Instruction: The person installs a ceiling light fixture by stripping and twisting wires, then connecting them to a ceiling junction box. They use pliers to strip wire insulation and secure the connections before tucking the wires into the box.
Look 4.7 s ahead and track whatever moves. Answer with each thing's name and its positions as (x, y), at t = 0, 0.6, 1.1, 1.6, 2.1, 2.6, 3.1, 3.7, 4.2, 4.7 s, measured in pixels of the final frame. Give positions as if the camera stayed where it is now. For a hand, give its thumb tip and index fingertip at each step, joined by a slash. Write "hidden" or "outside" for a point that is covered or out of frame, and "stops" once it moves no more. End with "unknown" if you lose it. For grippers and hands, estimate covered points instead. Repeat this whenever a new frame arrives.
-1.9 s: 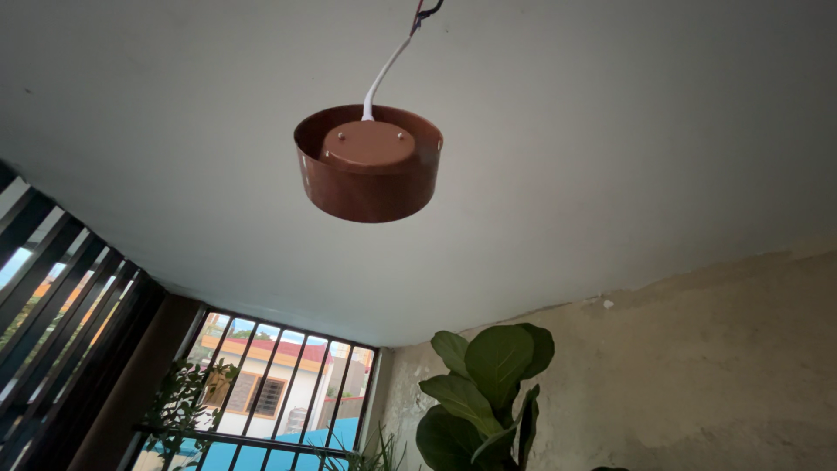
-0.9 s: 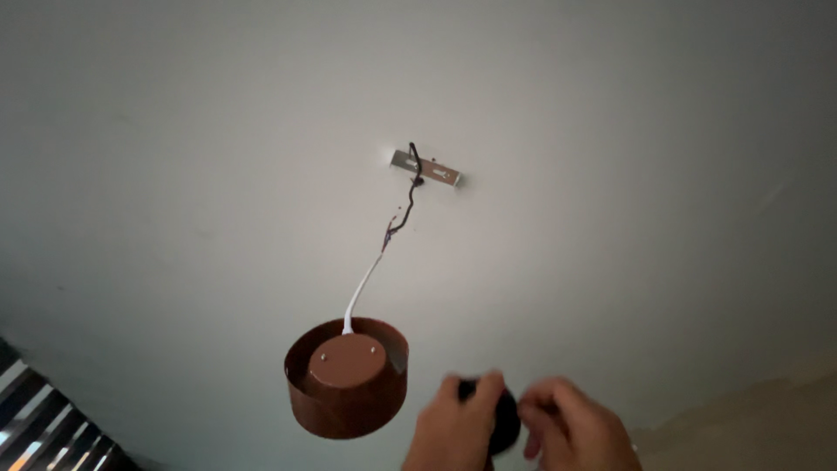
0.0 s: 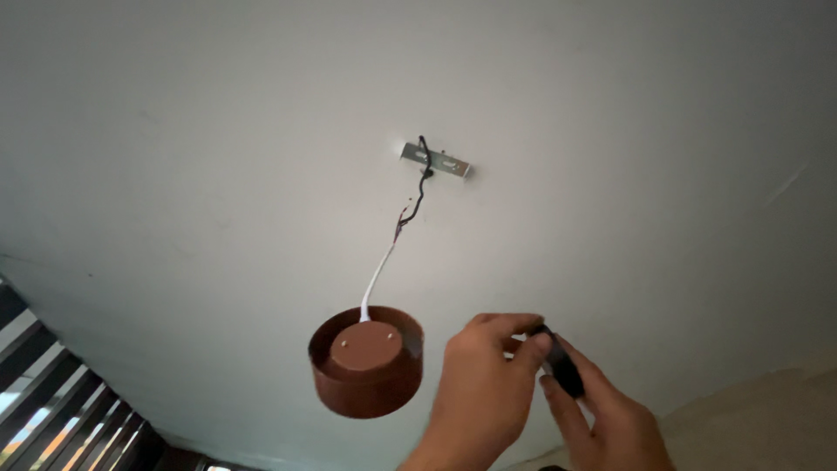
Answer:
black electrical tape roll: (558, 362) (574, 438) outside outside outside outside hidden hidden hidden hidden
left hand: (536, 329)/(536, 324) (534, 407)/(528, 408) (565, 451)/(537, 439) (573, 436)/(546, 426) outside/(542, 432) outside outside unknown
right hand: (547, 384)/(557, 335) (548, 435)/(548, 383) outside/(570, 430) outside/(587, 450) outside/(568, 470) outside unknown

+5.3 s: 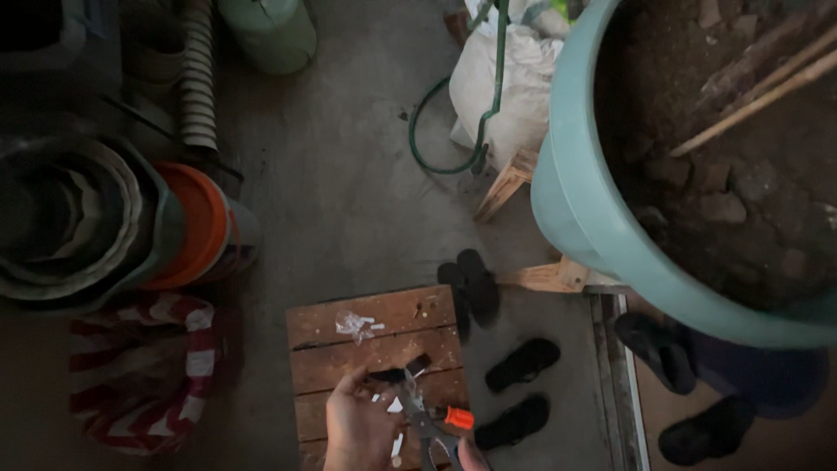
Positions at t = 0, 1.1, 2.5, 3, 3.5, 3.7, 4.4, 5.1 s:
metal pliers: (426, 423) (445, 397) hidden hidden hidden hidden hidden hidden
left hand: (359, 373)/(375, 369) (339, 358)/(356, 351) (315, 346)/(305, 333) unknown
right hand: (444, 413)/(413, 414) (433, 428)/(452, 403) (392, 338)/(386, 330) unknown

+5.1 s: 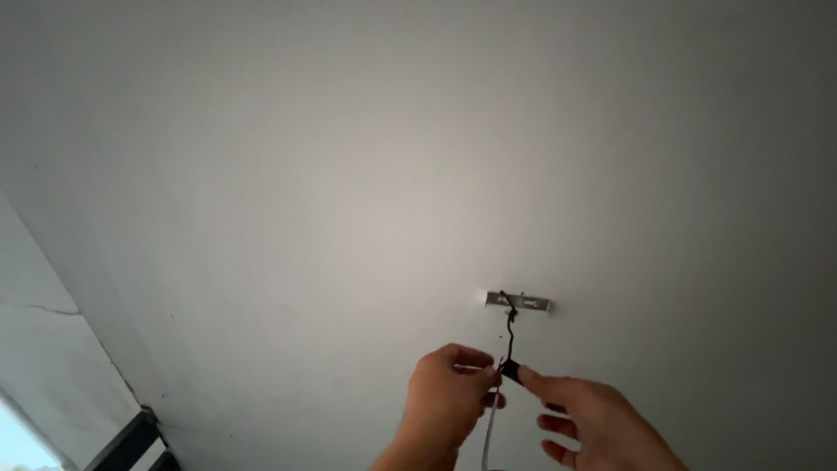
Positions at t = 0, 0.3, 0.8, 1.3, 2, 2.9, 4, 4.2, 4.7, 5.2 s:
strip of black electrical tape: (511, 370) (502, 367) (495, 372) (492, 383) (496, 382) (495, 389) (478, 365) (485, 380) (491, 393) (489, 397)
black electrical wire: (510, 336) (507, 334) (505, 337) (503, 341) (501, 340) (501, 346) (497, 339) (501, 341) (499, 350) (497, 344)
left hand: (488, 367)/(489, 363) (473, 356)/(484, 363) (482, 363)/(486, 377) (482, 364)/(491, 384) (486, 371)/(494, 382) (490, 385)/(491, 385) (478, 372)/(486, 384) (475, 382)/(488, 383) (479, 388)/(481, 390) (488, 376)/(484, 380)
right hand: (526, 365)/(539, 399) (513, 360)/(528, 393) (511, 363)/(521, 395) (502, 369)/(513, 397) (504, 373)/(528, 393) (499, 389)/(508, 405) (510, 395)/(497, 396) (511, 403)/(493, 404) (498, 401)/(495, 406) (493, 424)/(480, 423)

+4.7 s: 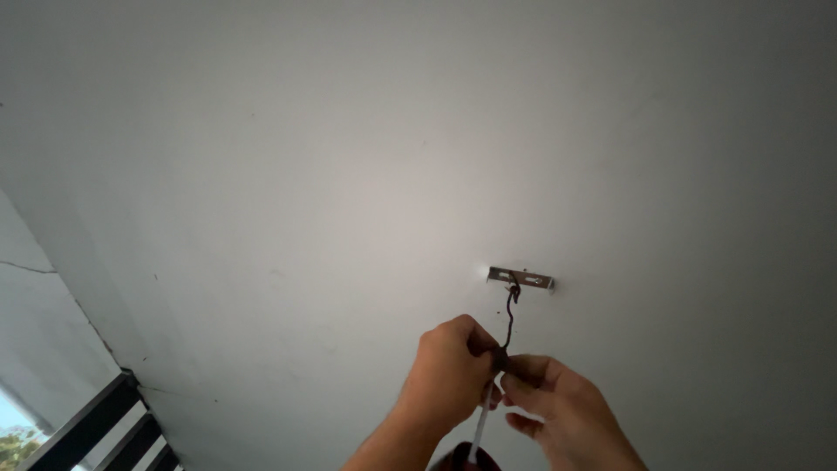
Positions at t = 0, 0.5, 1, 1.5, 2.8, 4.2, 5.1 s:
brown round light fixture with white cord: (466, 459) (499, 467) (507, 466) outside outside outside outside
strip of black electrical tape: (498, 360) (495, 364) (490, 349) (515, 355) (505, 355) (502, 361) (507, 365)
right hand: (504, 367)/(500, 372) (497, 389)/(483, 388) (485, 334)/(492, 366) (521, 354)/(523, 359) (504, 361)/(514, 362) (491, 339)/(496, 364) (518, 369)/(527, 401)

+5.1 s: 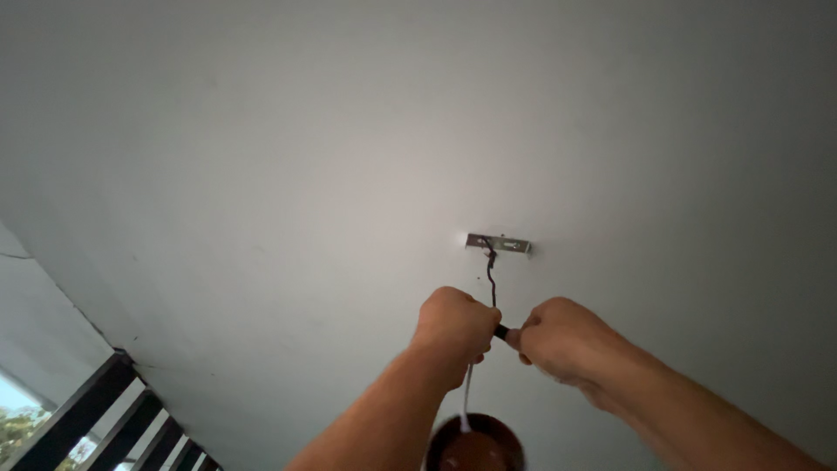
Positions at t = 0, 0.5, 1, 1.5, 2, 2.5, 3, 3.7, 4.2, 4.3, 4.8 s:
brown round light fixture with white cord: (475, 450) (500, 446) (463, 439) (466, 441) (467, 438) (458, 443) (482, 427) (465, 429) (467, 429) (476, 430) (473, 440)
strip of black electrical tape: (502, 332) (485, 321) (461, 294) (460, 320) (484, 316) (491, 326) (495, 327) (478, 310) (462, 292) (462, 303) (478, 317)
left hand: (488, 321)/(488, 333) (476, 313)/(486, 321) (476, 312)/(466, 332) (474, 313)/(460, 330) (483, 323)/(465, 324) (488, 332)/(479, 317) (491, 309)/(480, 325) (468, 321)/(482, 316) (469, 315)/(463, 331) (469, 316)/(466, 326) (469, 326)/(474, 316)
right hand: (513, 335)/(523, 365) (484, 333)/(479, 344) (466, 313)/(464, 338) (503, 262)/(502, 342) (496, 257)/(512, 321) (498, 321)/(496, 340) (498, 323)/(513, 354) (480, 312)/(486, 325) (460, 311)/(461, 346) (473, 313)/(477, 344) (463, 279)/(495, 340)

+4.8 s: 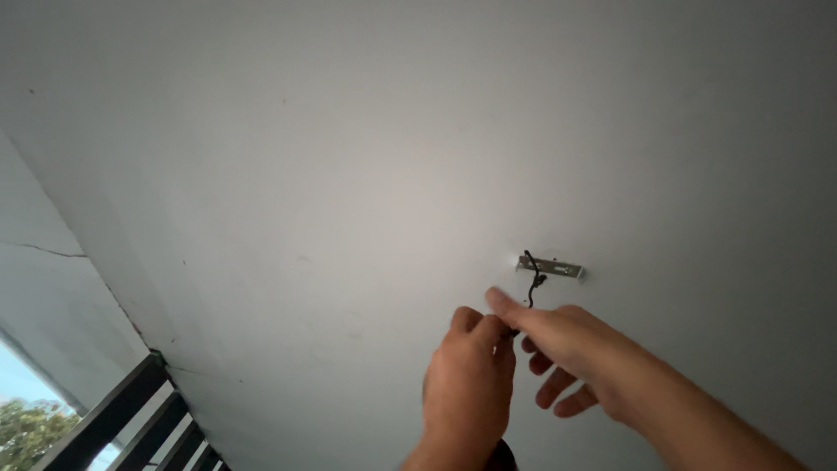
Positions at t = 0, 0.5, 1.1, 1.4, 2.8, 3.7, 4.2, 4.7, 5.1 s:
brown round light fixture with white cord: (504, 458) (500, 455) (506, 451) (509, 450) (513, 445) (501, 434) (504, 426) (490, 415) (488, 411)
strip of black electrical tape: (510, 334) (523, 336) (533, 327) (532, 333) (499, 320) (519, 321) (496, 308) (492, 300) (498, 310)
black electrical wire: (531, 296) (532, 297) (527, 300) (523, 294) (528, 276) (521, 288) (518, 283) (514, 277) (514, 275)
left hand: (501, 342)/(506, 332) (509, 344)/(517, 340) (513, 332)/(515, 352) (513, 326)/(515, 341) (500, 327)/(507, 332) (504, 330)/(504, 347) (483, 309)/(484, 327) (484, 310)/(491, 307) (485, 313)/(498, 312)
right hand: (498, 294)/(525, 357) (528, 320)/(522, 348) (528, 330)/(536, 354) (540, 331)/(551, 354) (499, 302)/(514, 335) (527, 323)/(530, 354) (496, 308)/(488, 329) (523, 300)/(524, 315) (495, 296)/(495, 330)

